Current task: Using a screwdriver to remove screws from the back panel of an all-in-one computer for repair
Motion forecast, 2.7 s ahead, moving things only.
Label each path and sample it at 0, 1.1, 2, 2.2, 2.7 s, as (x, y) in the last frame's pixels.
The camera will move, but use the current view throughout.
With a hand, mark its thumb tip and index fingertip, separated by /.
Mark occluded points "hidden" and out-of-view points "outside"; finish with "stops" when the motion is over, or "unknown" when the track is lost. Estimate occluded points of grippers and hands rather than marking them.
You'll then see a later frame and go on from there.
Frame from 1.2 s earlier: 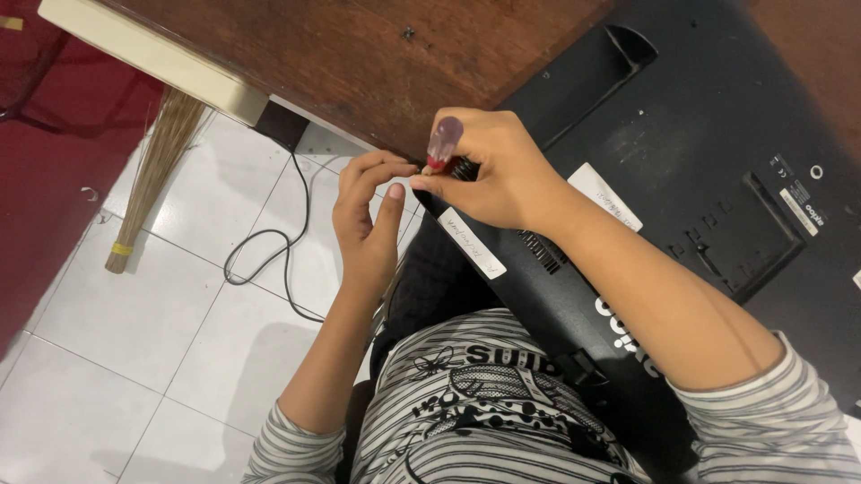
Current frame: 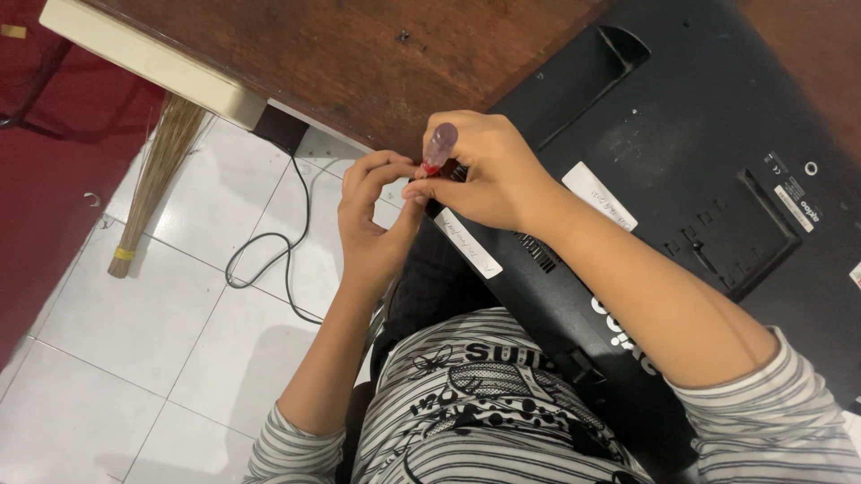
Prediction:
screwdriver with translucent purple and red handle: (439, 151) (419, 153) (426, 167) stops
left hand: (427, 186)/(421, 172) (403, 182)/(415, 172) (417, 187)/(428, 188) (372, 181)/(382, 148) (414, 190)/(420, 187)
right hand: (403, 181)/(429, 177) (398, 179)/(428, 181) (488, 174)/(391, 153) (481, 156)/(427, 154) (405, 203)/(418, 93)

